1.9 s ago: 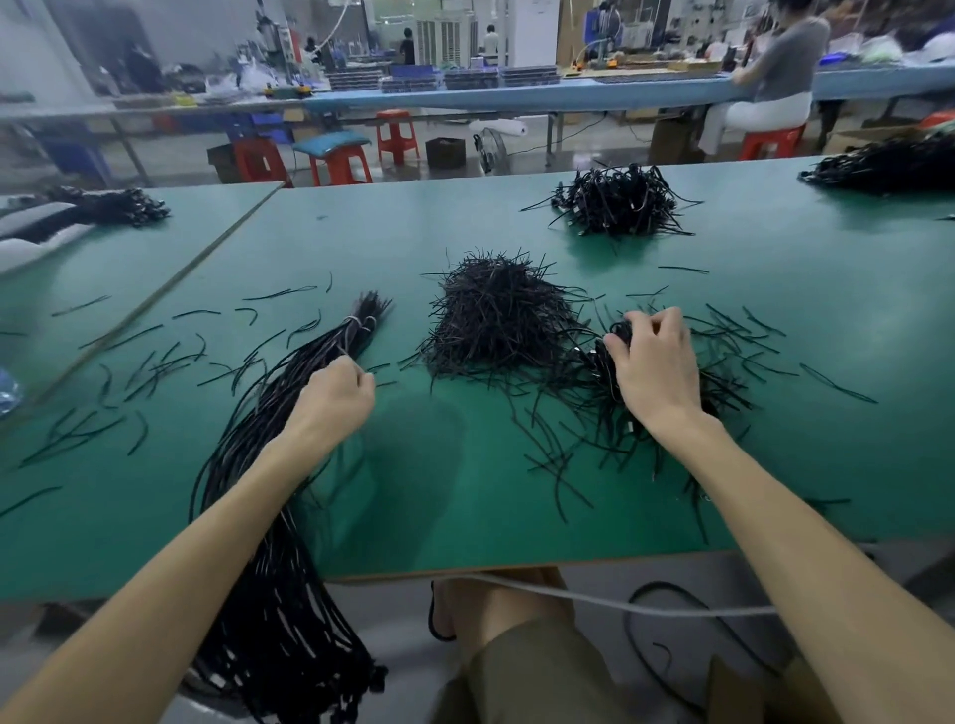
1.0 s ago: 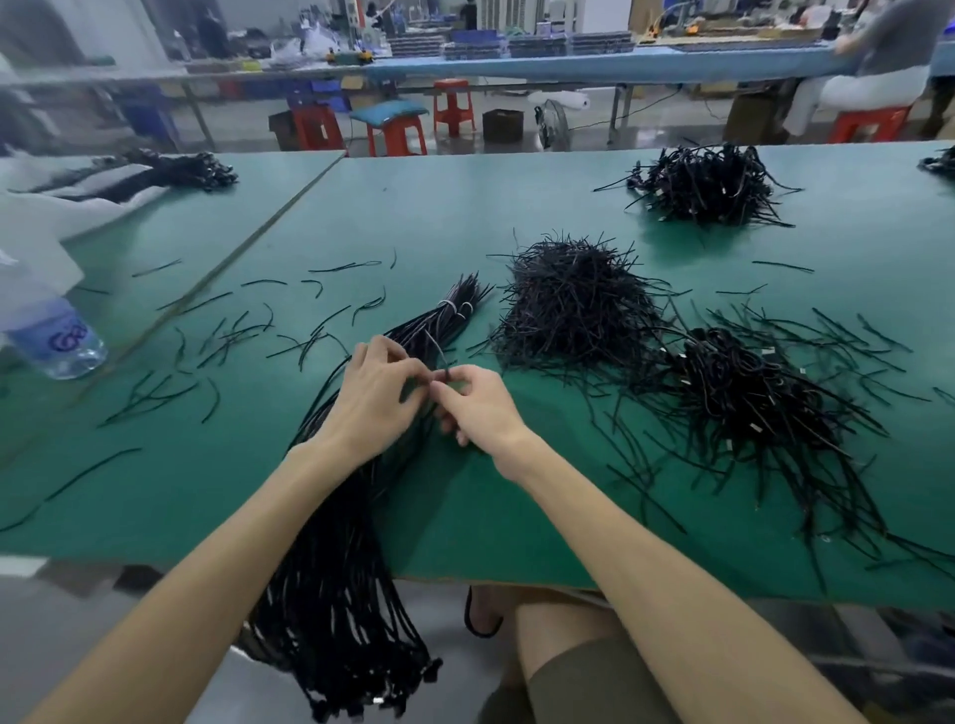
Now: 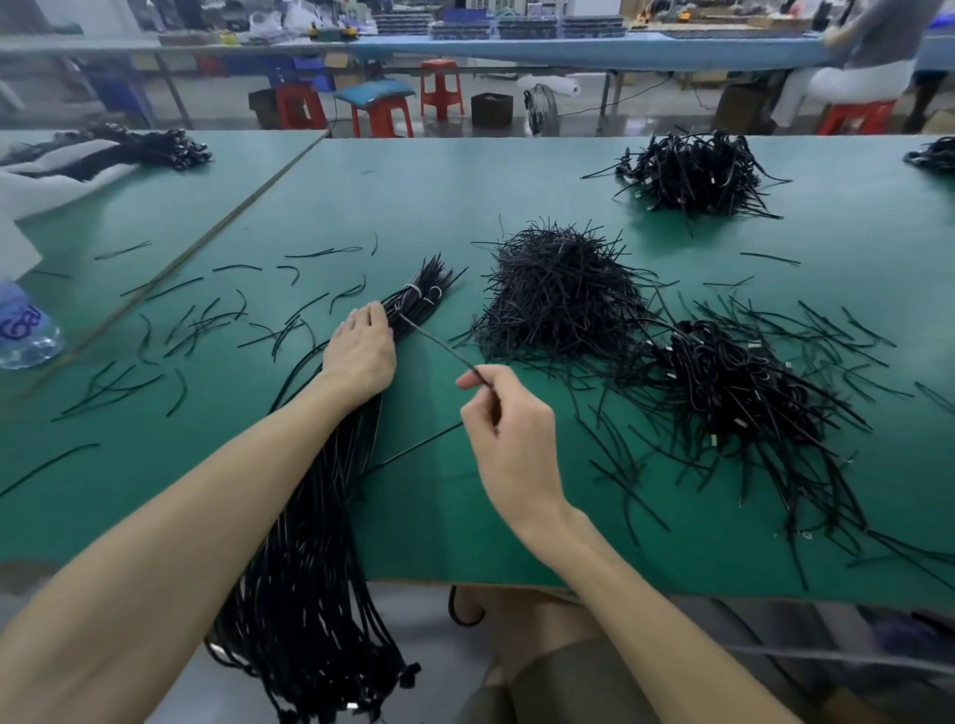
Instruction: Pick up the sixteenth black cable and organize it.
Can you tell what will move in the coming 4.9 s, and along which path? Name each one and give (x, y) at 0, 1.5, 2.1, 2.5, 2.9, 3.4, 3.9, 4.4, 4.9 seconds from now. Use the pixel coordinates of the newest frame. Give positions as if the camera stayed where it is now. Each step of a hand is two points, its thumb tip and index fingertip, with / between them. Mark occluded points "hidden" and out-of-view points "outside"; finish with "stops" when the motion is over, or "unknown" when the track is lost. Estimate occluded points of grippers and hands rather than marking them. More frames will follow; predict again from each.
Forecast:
black USB cable: (480, 381) (422, 469) (547, 336) (521, 355) (488, 363) (466, 389) (523, 381) (525, 391) (524, 399)
left hand: (380, 330)/(370, 315) (425, 358)/(406, 313) (432, 359)/(428, 336) (424, 313)/(435, 355) (457, 303)/(511, 334) (412, 296)/(428, 316) (517, 378)/(495, 411) (524, 404)/(509, 414) (521, 408)/(524, 421)
right hand: (482, 394)/(464, 389) (402, 478)/(416, 468) (528, 342)/(551, 349) (526, 359)/(538, 374) (484, 383)/(505, 392) (492, 384)/(494, 415) (522, 383)/(536, 414) (528, 366)/(555, 412) (522, 372)/(538, 404)

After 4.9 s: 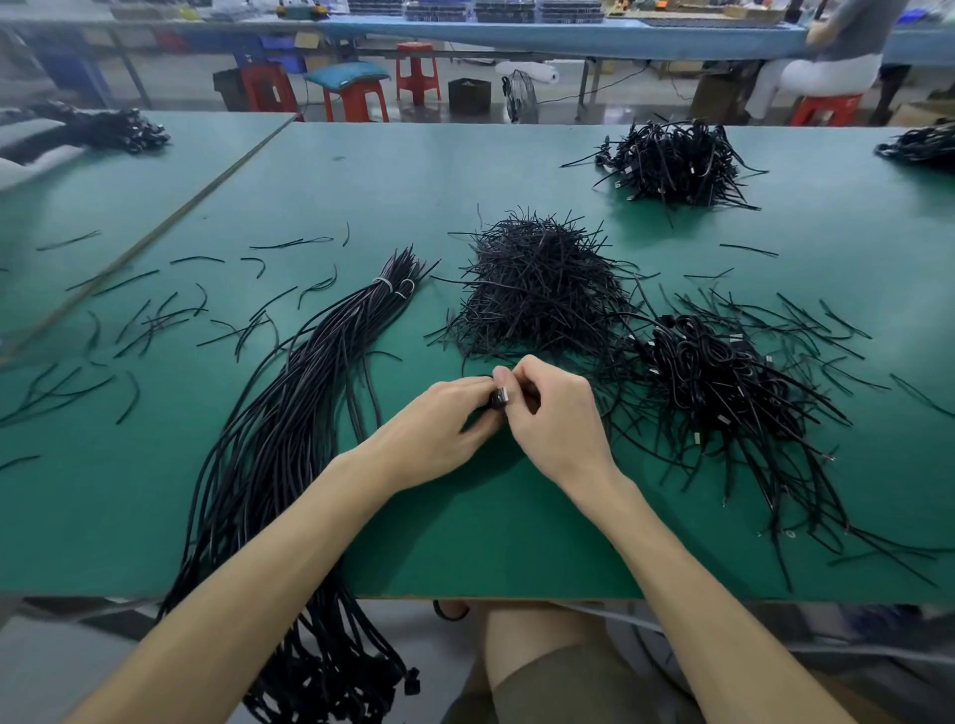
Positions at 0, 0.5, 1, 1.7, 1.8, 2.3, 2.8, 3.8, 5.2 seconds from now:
black USB cable: (504, 397) (485, 375) (448, 357) (504, 402) (501, 396) (490, 373) (459, 372) (478, 370) (482, 379)
left hand: (501, 406)/(505, 421) (503, 381)/(490, 412) (423, 310)/(479, 314) (492, 407)/(468, 428) (488, 403)/(466, 422) (495, 387)/(492, 392) (451, 330)/(500, 343) (480, 387)/(499, 366) (483, 354)/(515, 377)
right hand: (502, 369)/(520, 403) (511, 367)/(509, 391) (474, 392)/(493, 417) (522, 412)/(522, 419) (524, 409)/(522, 413) (509, 364)/(518, 391) (477, 392)/(497, 418) (512, 372)/(508, 386) (472, 396)/(484, 347)

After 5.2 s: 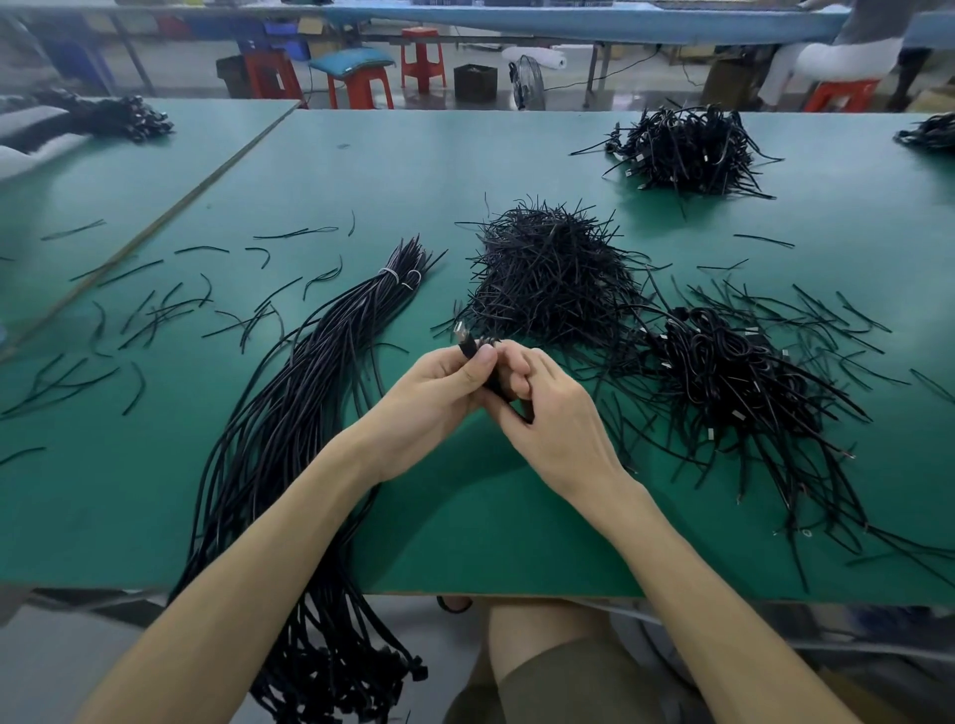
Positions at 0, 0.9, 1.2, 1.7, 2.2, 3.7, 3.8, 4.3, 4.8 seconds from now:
black USB cable: (491, 373) (496, 372) (498, 373) (480, 374) (503, 382) (446, 334) (447, 335) (433, 331) (478, 363)
short black twist tie: hidden hidden hidden hidden hidden hidden hidden (545, 348) (510, 364)
left hand: (492, 347)/(525, 371) (499, 386)/(496, 386) (493, 389)/(493, 384) (502, 374)/(494, 370) (501, 384)/(490, 388) (428, 328)/(424, 374) (429, 329)/(425, 373) (414, 325)/(416, 370) (470, 352)/(449, 382)
right hand: (481, 390)/(493, 340) (481, 400)/(501, 349) (485, 399)/(500, 385) (521, 389)/(515, 394) (530, 400)/(519, 400) (549, 398)/(535, 372) (544, 386)/(537, 380) (547, 367)/(545, 344) (518, 367)/(523, 353)

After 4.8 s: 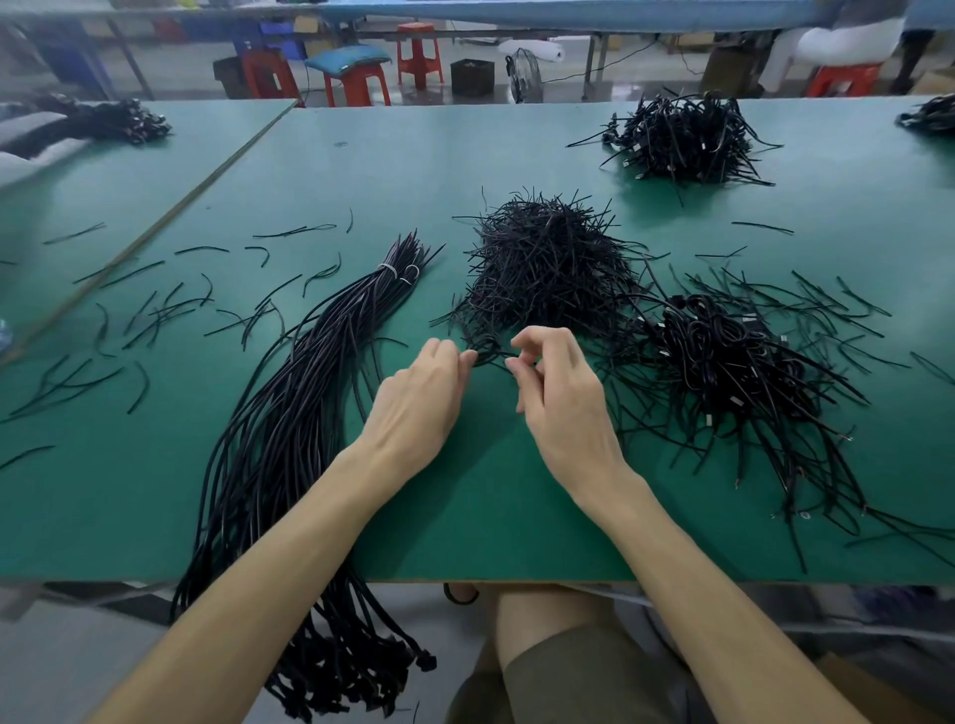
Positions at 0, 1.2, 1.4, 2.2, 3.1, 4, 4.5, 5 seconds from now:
black USB cable: (476, 355) (487, 343) (488, 342) (508, 364) (500, 366) (495, 363) (515, 355) (497, 352)
short black twist tie: (507, 355) (489, 368) (490, 368) hidden hidden (511, 360) (522, 357) hidden
left hand: (468, 345)/(448, 375) (471, 336)/(461, 381) (468, 336)/(460, 380) (491, 353)/(475, 395) (478, 340)/(474, 403) (486, 339)/(509, 327) (508, 367)/(513, 322) (507, 356)/(488, 360)
right hand: (515, 358)/(520, 344) (498, 374)/(507, 370) (500, 371)/(505, 373) (480, 385)/(484, 347) (501, 380)/(505, 390) (520, 362)/(527, 378) (533, 366)/(531, 372) (507, 375)/(520, 387)

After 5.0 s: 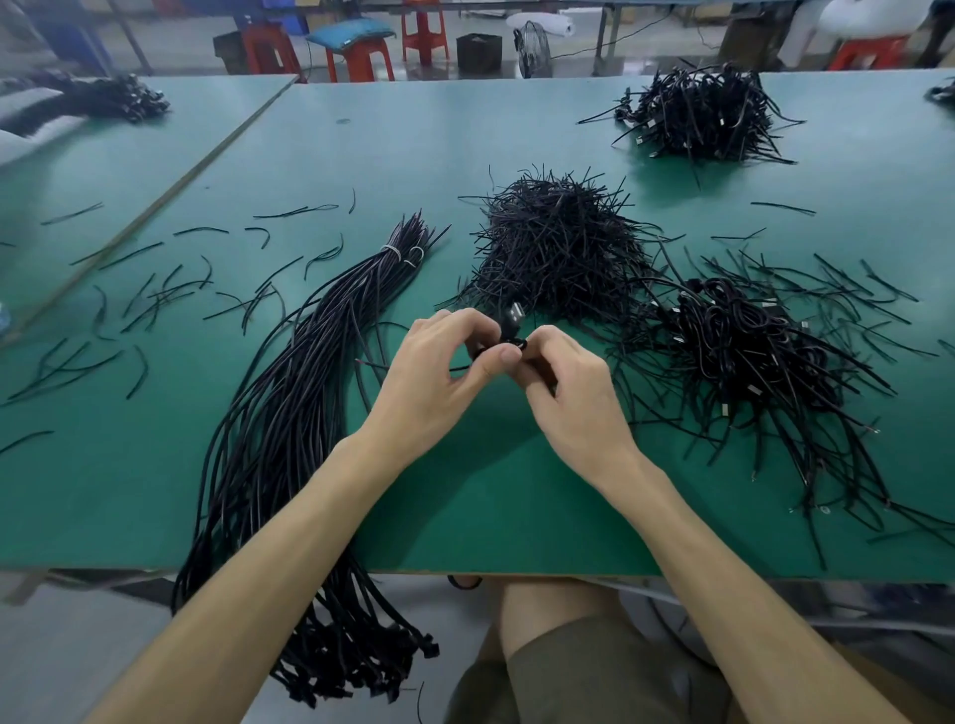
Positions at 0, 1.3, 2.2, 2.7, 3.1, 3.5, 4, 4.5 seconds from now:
black USB cable: (504, 337) (518, 362) (521, 359) (528, 341) (518, 355) (524, 354) (501, 374) (508, 372)
left hand: (515, 342)/(495, 345) (518, 348)/(525, 406) (525, 364)/(519, 347) (516, 341)/(501, 358) (508, 349)/(518, 311) (517, 347)/(518, 359) (500, 333)/(487, 395) (512, 343)/(512, 403)
right hand: (514, 361)/(528, 373) (544, 351)/(545, 365) (546, 369)/(539, 369) (534, 361)/(528, 361) (546, 348)/(543, 363) (546, 367)/(541, 373) (554, 368)/(536, 372) (564, 376)/(539, 367)

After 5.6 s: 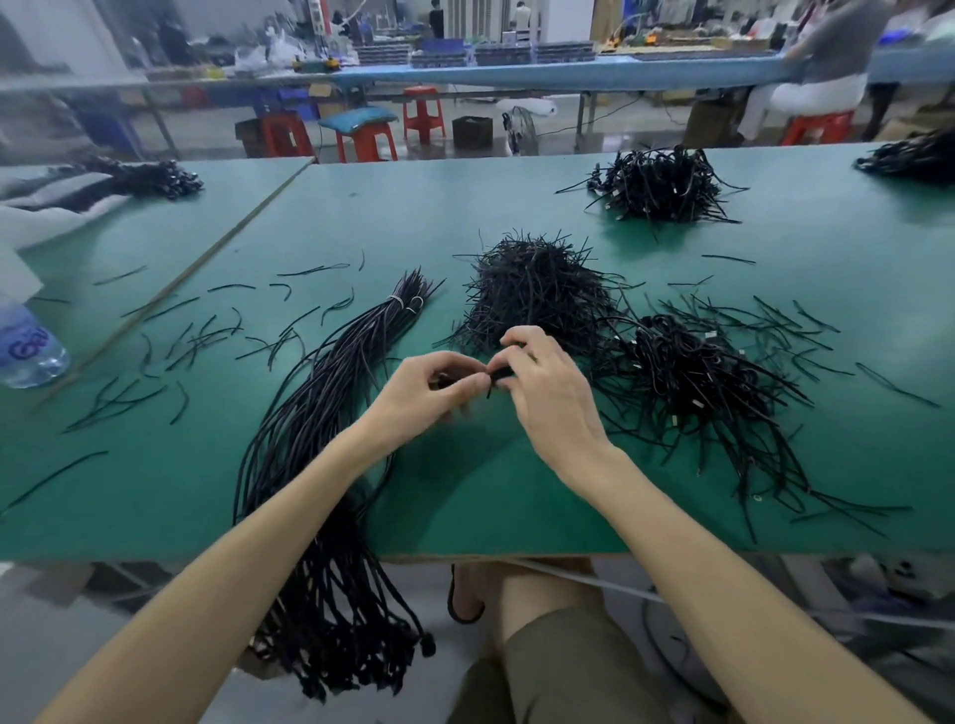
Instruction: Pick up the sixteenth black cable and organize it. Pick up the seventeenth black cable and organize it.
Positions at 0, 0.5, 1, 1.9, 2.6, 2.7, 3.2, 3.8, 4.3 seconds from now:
black USB cable: (475, 376) (655, 331) hidden hidden hidden hidden hidden hidden hidden
black USB cable: hidden hidden hidden (404, 395) (499, 353) (502, 358) (499, 272) (499, 377) (480, 391)
left hand: (486, 380)/(487, 373) (350, 379)/(337, 357) (335, 352)/(337, 364) (404, 378)/(398, 391) (426, 357)/(431, 388) (450, 349)/(459, 392) (442, 354)/(454, 372) (465, 360)/(485, 374) (426, 322)/(445, 326)
right hand: (506, 379)/(500, 371) (665, 327)/(677, 318) (576, 331)/(582, 320) (400, 400)/(407, 386) (560, 331)/(542, 356) (564, 333)/(543, 355) (558, 356)/(585, 328) (532, 385)/(525, 393) (489, 405)/(511, 426)

